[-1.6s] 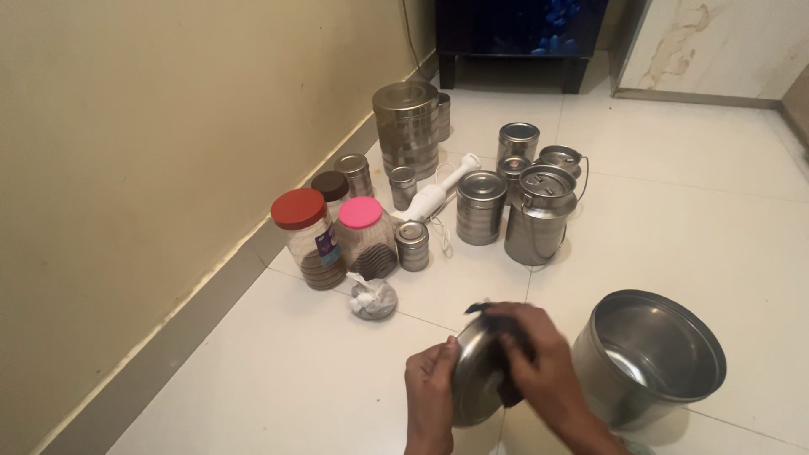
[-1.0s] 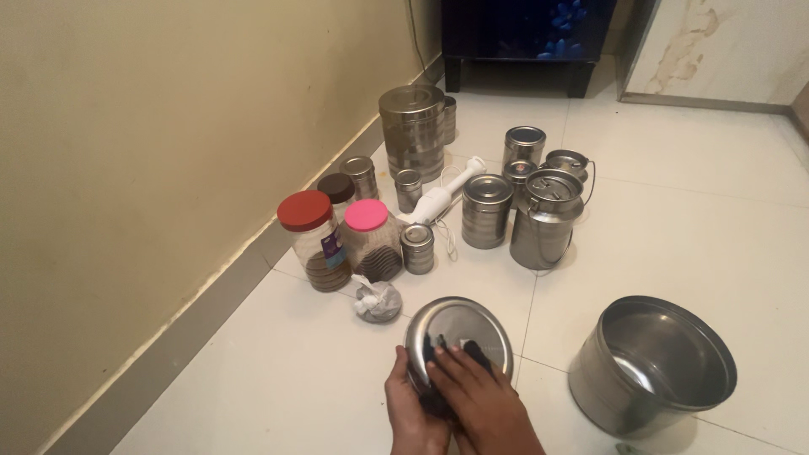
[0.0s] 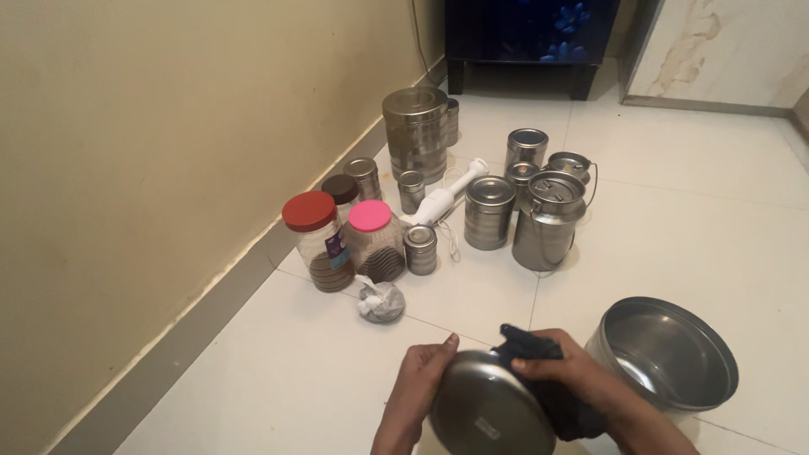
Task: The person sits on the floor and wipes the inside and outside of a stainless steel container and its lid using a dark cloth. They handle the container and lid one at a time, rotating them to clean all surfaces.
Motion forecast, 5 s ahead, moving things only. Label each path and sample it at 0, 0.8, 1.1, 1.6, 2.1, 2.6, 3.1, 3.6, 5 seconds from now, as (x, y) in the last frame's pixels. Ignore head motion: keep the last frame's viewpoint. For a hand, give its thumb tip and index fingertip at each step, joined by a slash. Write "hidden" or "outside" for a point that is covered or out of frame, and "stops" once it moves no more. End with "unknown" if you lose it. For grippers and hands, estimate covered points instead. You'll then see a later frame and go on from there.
round stainless steel lid: (490, 407) (490, 369) (486, 380) (482, 364) (479, 369) (488, 375) (476, 353) (468, 364) (473, 372)
dark cloth: (556, 385) (551, 358) (513, 362) (518, 370) (508, 369) (545, 380) (555, 356) (467, 365) (474, 359)
left hand: (443, 333)/(451, 374) (438, 351)/(443, 385) (449, 350)/(467, 383) (429, 353)/(458, 387) (449, 349)/(455, 391) (438, 371)/(428, 384) (424, 335)/(453, 328) (417, 338)/(441, 334) (446, 338)/(448, 321)
right hand: (520, 352)/(524, 343) (545, 320)/(553, 314) (511, 337)/(514, 325) (516, 342)/(507, 320) (504, 348)/(495, 333) (533, 327)/(519, 343) (535, 328)/(534, 317) (478, 391)/(472, 331) (500, 383)/(485, 341)

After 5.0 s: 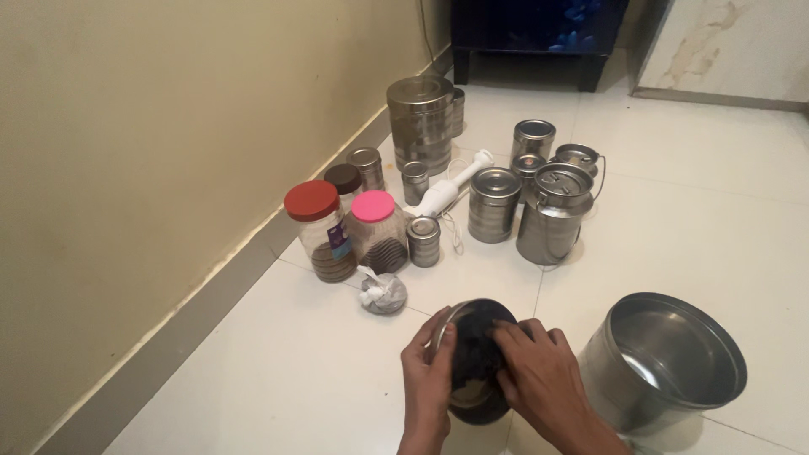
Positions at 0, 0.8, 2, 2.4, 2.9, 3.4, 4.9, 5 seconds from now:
dark cloth: (478, 349) (489, 334) (470, 356) (456, 404) (480, 353) (461, 347) (488, 383) (475, 396)
left hand: (449, 326)/(452, 310) (447, 330)/(464, 319) (441, 329)/(434, 310) (427, 335)/(427, 317) (430, 331)/(439, 314) (429, 327)/(453, 324) (450, 339)/(451, 327) (441, 337)/(440, 325)
right hand: (504, 373)/(489, 331) (504, 350)/(506, 317) (492, 390)/(474, 345) (468, 415)/(454, 391) (506, 342)/(499, 306) (470, 400)/(460, 332) (500, 383)/(500, 358) (488, 407)/(492, 384)

